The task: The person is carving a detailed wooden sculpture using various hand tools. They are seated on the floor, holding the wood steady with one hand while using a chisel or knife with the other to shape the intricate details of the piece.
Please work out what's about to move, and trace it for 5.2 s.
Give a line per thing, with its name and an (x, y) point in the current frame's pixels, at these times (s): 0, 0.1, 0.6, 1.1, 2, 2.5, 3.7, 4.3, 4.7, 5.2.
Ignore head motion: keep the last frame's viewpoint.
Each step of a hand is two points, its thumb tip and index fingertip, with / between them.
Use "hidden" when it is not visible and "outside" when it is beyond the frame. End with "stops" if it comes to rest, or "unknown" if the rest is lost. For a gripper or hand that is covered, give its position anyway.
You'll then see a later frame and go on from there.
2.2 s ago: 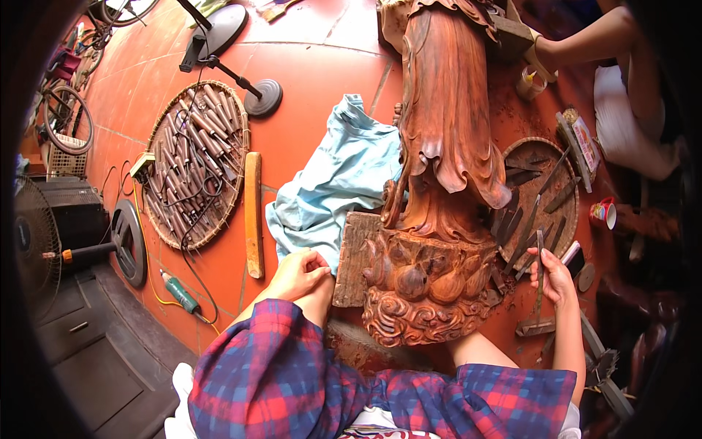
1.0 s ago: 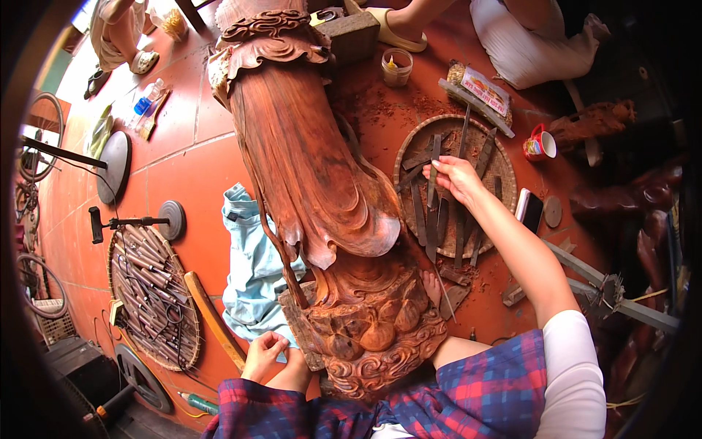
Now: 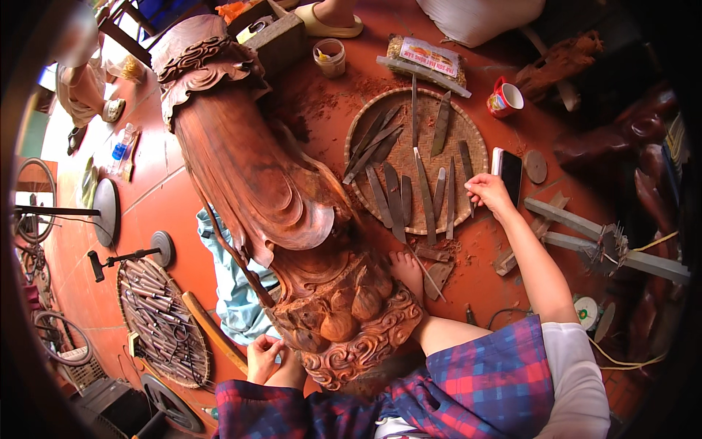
long thin metal file: (415, 110) (415, 110) (415, 110) (418, 105) (394, 116) stops
right hand: (465, 184)/(466, 186) (450, 187)/(452, 190) (423, 207)/(429, 212) (409, 135)/(412, 122) (413, 145)/(416, 145) (383, 199)/(390, 193) (414, 224)/(416, 228) (430, 226)/(433, 234) (471, 181)/(476, 185) (448, 194)/(453, 196)

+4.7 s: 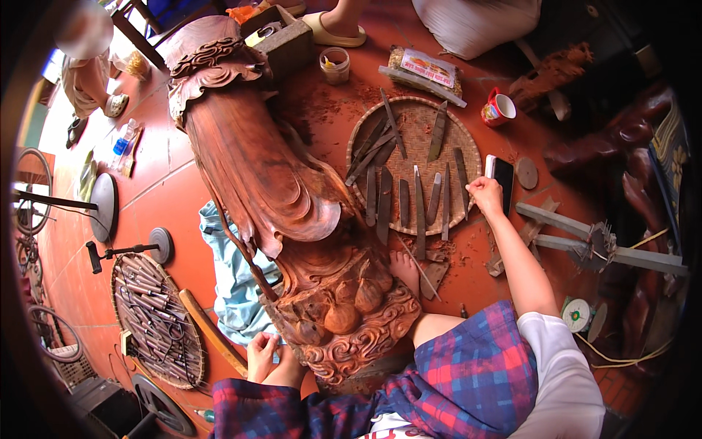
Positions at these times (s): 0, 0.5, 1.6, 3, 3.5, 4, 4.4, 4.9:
long dark flat carving blade: (462, 178) (462, 178) (376, 266) (326, 283) (326, 268) (326, 273) (328, 273) (324, 285)
right hand: (463, 186)/(468, 190) (441, 198)/(446, 200) (364, 275)/(354, 264) (324, 274)/(309, 268) (327, 264)/(314, 255) (322, 270)/(313, 262) (329, 267)/(318, 257) (324, 277)/(315, 272)

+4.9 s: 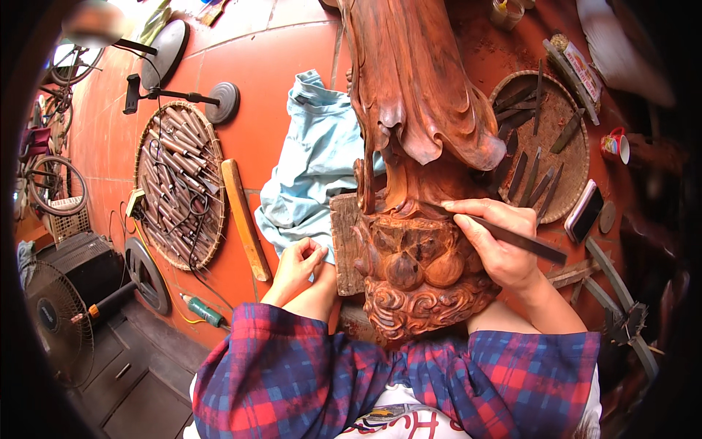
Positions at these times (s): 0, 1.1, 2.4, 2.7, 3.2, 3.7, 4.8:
long dark flat carving blade: (494, 229) (570, 199) (572, 191) stops
pointed steel scraper with rounded end: (518, 176) (518, 176) (518, 176) (518, 176) (549, 204) (513, 236) (468, 223)
left hand: (325, 248)/(320, 255) (316, 248)/(311, 257) (319, 248)/(313, 257) (318, 248)/(312, 257) (330, 247)/(322, 255) (357, 253)/(358, 220) (418, 264)/(436, 192)
right hand: (461, 215)/(456, 204) (552, 194)/(559, 196) (529, 183)/(533, 186) (503, 161)/(504, 160) (539, 171)/(534, 152) (507, 270)/(498, 230) (444, 212)/(464, 215)

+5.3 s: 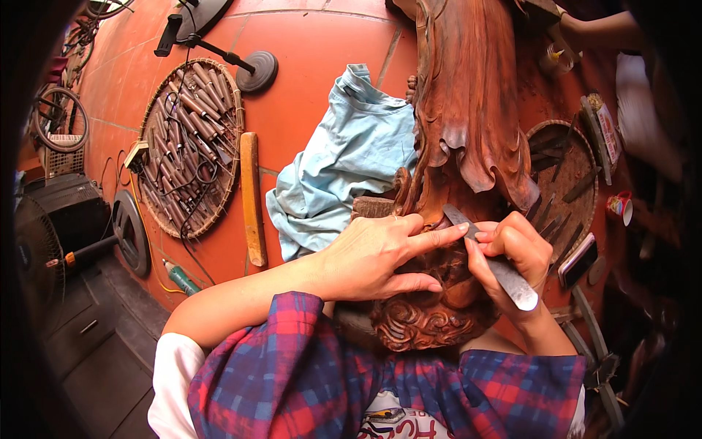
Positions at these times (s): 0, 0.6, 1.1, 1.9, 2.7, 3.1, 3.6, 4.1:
pointed steel scraper with rounded end: (490, 256) (493, 243) (487, 256) (480, 266) (477, 253) (470, 252) (481, 249) (493, 246)
left hand: (433, 287)/(464, 218) (435, 276)/(467, 209) (432, 284)/(465, 219) (426, 288)/(463, 223) (428, 283)/(473, 211) (425, 290)/(468, 217) (428, 292)/(473, 212) (434, 288)/(482, 209)
right hand: (471, 240)/(490, 247) (472, 227)/(492, 234) (466, 233)/(484, 242) (459, 239)/(478, 251) (465, 263)/(458, 236) (461, 272)/(460, 250) (473, 264)/(469, 252) (482, 248)/(477, 243)

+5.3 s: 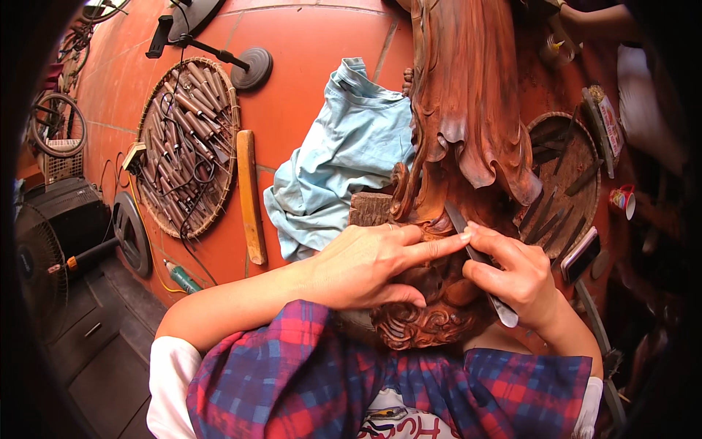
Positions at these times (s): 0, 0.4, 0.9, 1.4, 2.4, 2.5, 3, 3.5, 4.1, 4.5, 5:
pointed steel scraper with rounded end: (480, 263) (486, 244) (479, 246) (475, 245) (491, 258) (485, 246) (502, 240) (492, 265) (489, 263) (495, 248) (493, 249)
left hand: (419, 300)/(466, 230) (424, 285)/(465, 215) (421, 287)/(459, 217) (423, 290)/(453, 217) (425, 298)/(462, 219) (425, 294)/(464, 215) (429, 282)/(476, 203) (429, 315)/(475, 217) (432, 321)/(474, 212) (435, 309)/(482, 205) (430, 304)/(480, 206)
right hand: (474, 276)/(475, 261) (473, 270)/(476, 249) (471, 263)/(472, 254) (469, 266)/(469, 254) (481, 260)/(477, 247) (480, 255)/(474, 246) (487, 242)/(483, 243) (490, 267)/(482, 249) (488, 264)/(477, 245) (492, 252)/(482, 237) (487, 256)/(476, 232)

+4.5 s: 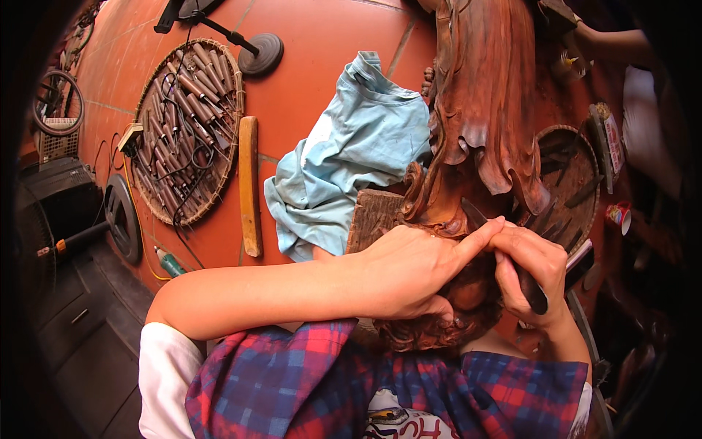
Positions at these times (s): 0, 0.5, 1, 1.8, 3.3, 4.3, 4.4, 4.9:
pointed steel scraper with rounded end: (505, 255) (502, 255) (497, 248) (500, 251) (486, 272) (463, 255) (463, 266) (450, 267)
left hand: (441, 312)/(495, 212) (436, 307)/(494, 212) (431, 297)/(493, 212) (428, 298)/(496, 218) (416, 311)/(482, 236) (432, 269)/(475, 209) (430, 268)/(471, 215) (422, 263)/(466, 216)
right hand: (501, 259)/(493, 243) (494, 261)/(487, 238) (487, 257)/(484, 233) (492, 261)/(485, 239) (491, 288)/(480, 259) (416, 326)/(451, 301) (413, 329)/(447, 304) (390, 321)/(423, 301)

